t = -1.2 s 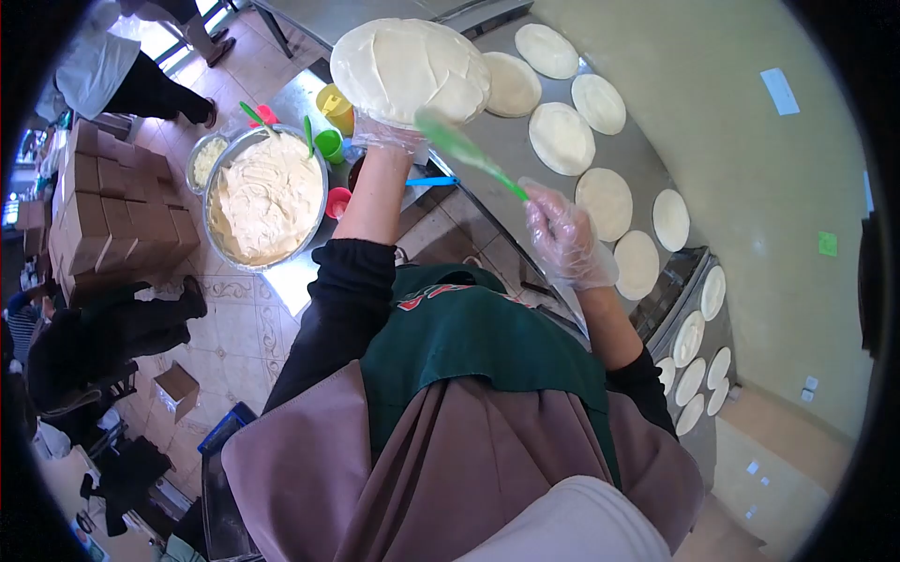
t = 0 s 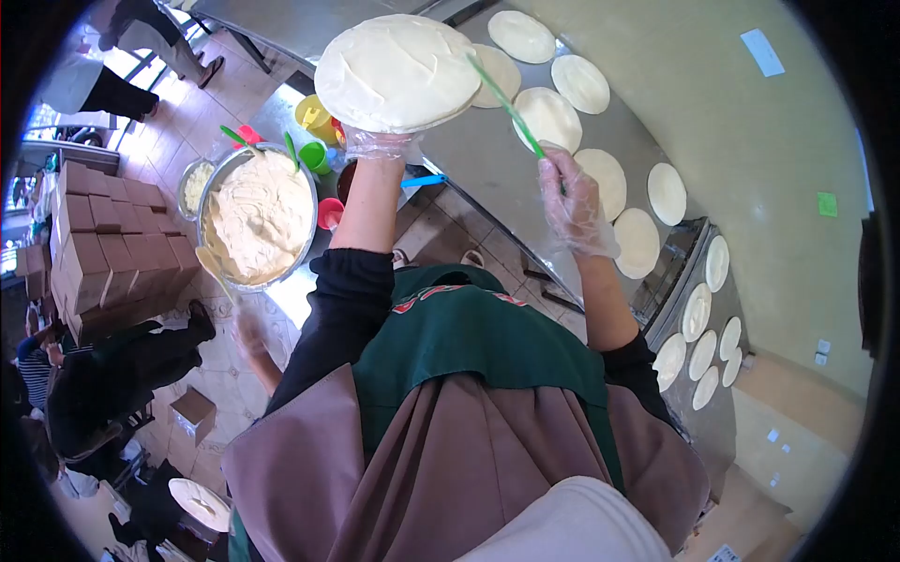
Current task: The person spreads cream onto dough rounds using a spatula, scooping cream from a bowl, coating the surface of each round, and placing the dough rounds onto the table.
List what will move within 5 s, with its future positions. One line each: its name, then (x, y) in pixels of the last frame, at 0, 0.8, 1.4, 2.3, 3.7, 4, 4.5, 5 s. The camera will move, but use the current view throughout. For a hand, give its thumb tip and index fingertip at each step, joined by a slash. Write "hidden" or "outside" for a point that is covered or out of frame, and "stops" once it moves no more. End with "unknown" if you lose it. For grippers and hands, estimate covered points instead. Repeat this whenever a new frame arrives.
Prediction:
cream-coated dough round: hidden (452, 75) (495, 83) (507, 111) (440, 121) (432, 124) (441, 127) (442, 124)
green spatula: (509, 110) (563, 116) (617, 120) (586, 112) (430, 127) (424, 101) (410, 101) (409, 119)
right hand: (543, 169)/(542, 153) (597, 171)/(592, 156) (637, 182)/(633, 170) (615, 167)/(609, 157) (465, 176)/(460, 163) (458, 156)/(453, 141) (453, 151)/(449, 136) (448, 170)/(444, 153)

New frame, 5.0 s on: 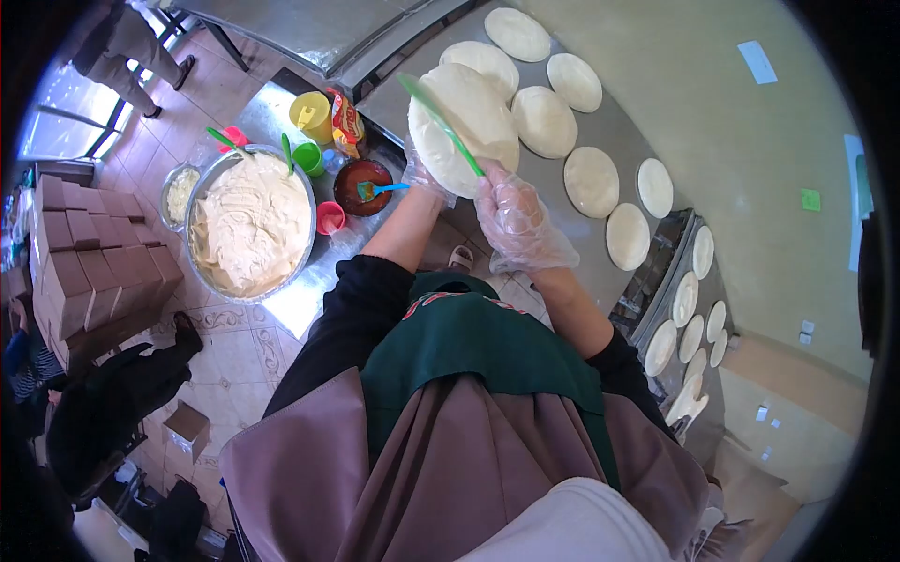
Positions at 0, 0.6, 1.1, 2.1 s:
cream-coated dough round: (464, 129) (471, 137) (480, 136) (514, 144)
green spatula: (444, 126) (440, 127) (500, 115) (516, 143)
left hand: (429, 107)/(448, 89) (440, 109)/(463, 92) (446, 113)/(474, 102) (478, 102)/(513, 99)
right hand: (486, 181)/(479, 163) (501, 171)/(493, 155) (530, 171)/(527, 163) (560, 198)/(554, 182)

